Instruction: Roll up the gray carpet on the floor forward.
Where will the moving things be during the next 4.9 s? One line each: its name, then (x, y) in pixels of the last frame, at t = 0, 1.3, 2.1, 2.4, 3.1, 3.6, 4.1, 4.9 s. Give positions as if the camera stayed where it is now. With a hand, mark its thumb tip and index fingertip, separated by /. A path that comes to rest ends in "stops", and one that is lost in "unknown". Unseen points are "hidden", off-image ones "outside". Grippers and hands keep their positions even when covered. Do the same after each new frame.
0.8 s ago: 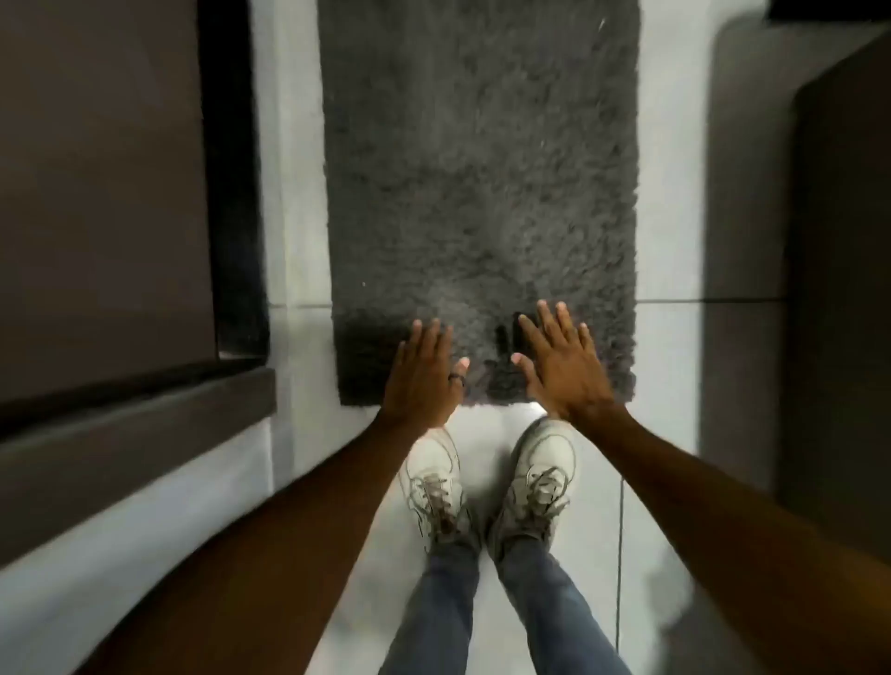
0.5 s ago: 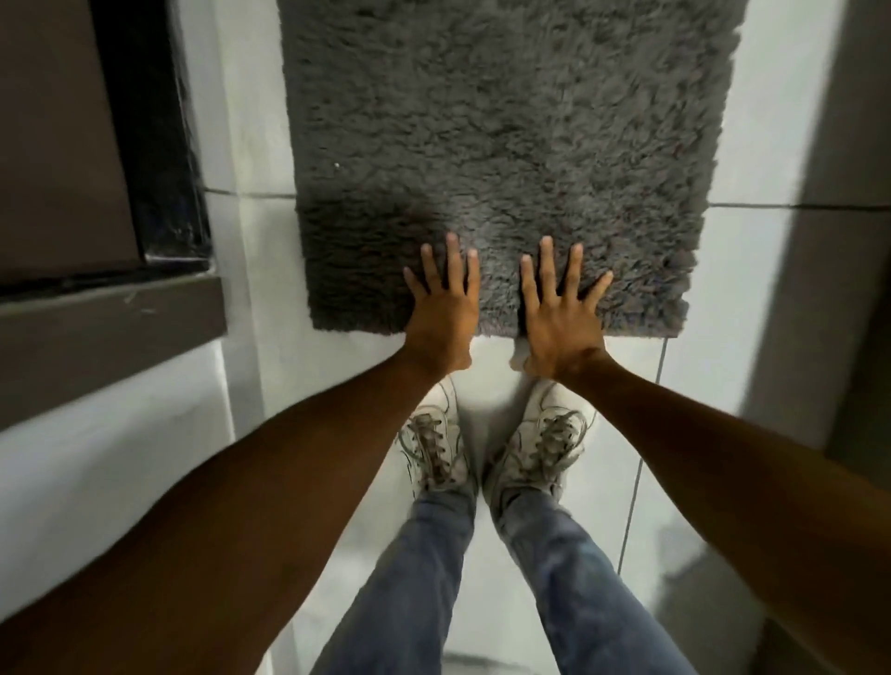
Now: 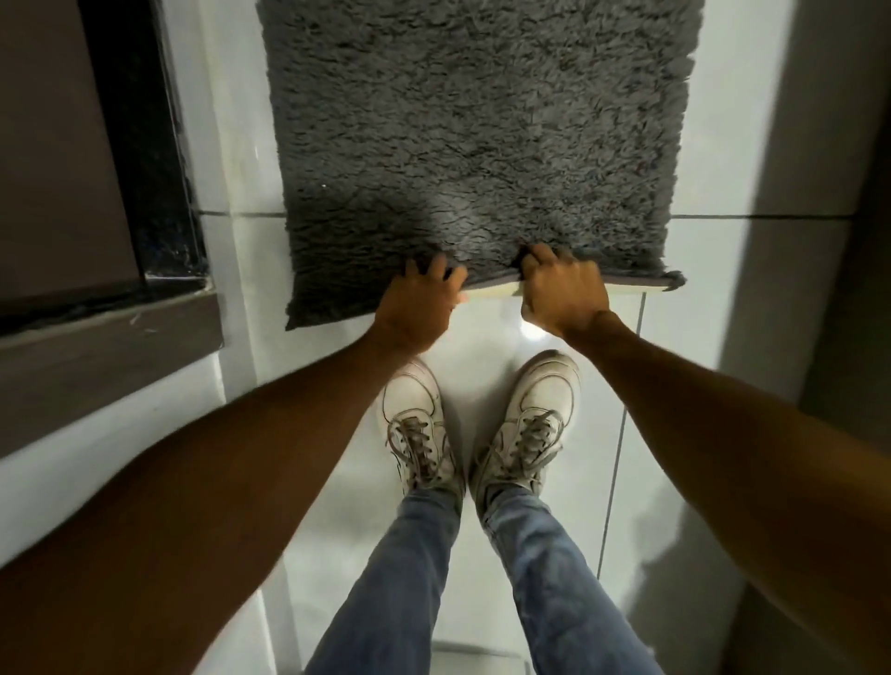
gray shaggy carpet with cream backing: (480, 153) (482, 140) (479, 143) (481, 124) (479, 134) (481, 130) (490, 139) (482, 119)
left hand: (462, 297)/(450, 274) (459, 275)/(436, 238) (480, 270)/(467, 221) (487, 224)/(469, 197) (498, 241)/(485, 207) (491, 273)/(478, 215) (500, 228)/(485, 199) (479, 252)/(478, 187)
right hand: (535, 298)/(533, 273) (547, 256)/(548, 243) (522, 253)/(532, 223) (519, 240)/(517, 193) (511, 303)/(521, 231) (525, 262)/(518, 210) (518, 299)/(533, 215) (522, 258)/(521, 171)

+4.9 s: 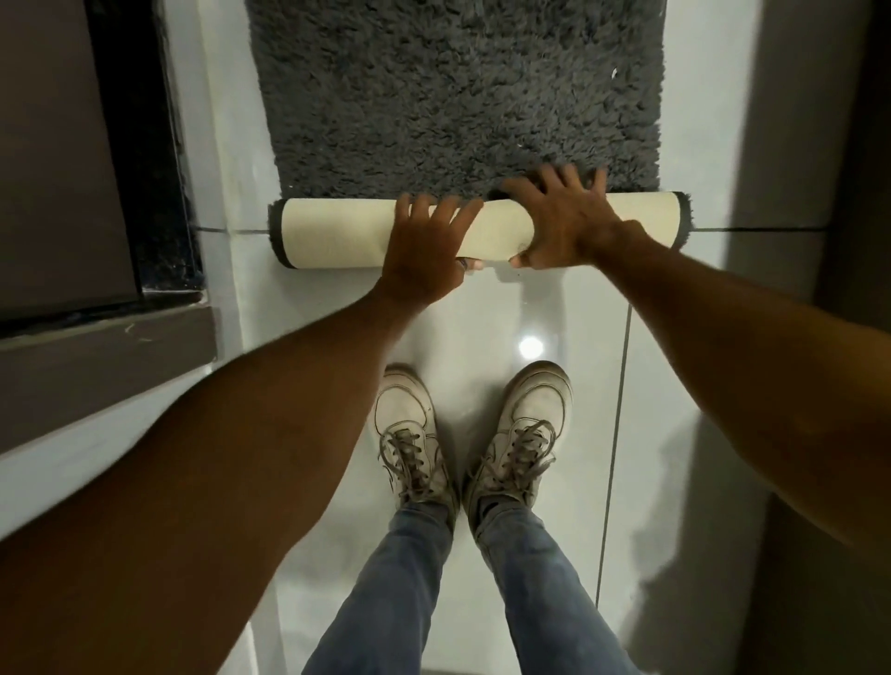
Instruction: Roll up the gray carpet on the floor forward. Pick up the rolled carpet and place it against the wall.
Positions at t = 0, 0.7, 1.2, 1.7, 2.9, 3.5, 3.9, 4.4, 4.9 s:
gray shaggy carpet with cream backing: (466, 139) (466, 147) (471, 196) (465, 220) (454, 159) hidden hidden hidden hidden
left hand: (468, 266)/(465, 203) (476, 285)/(456, 203) (482, 273)/(449, 216) (480, 308)/(439, 237) (420, 194)/(406, 174) unknown
right hand: (509, 271)/(506, 189) (518, 254)/(509, 189) (519, 302)/(490, 203) (508, 262)/(478, 199) (443, 132)/(465, 153) unknown

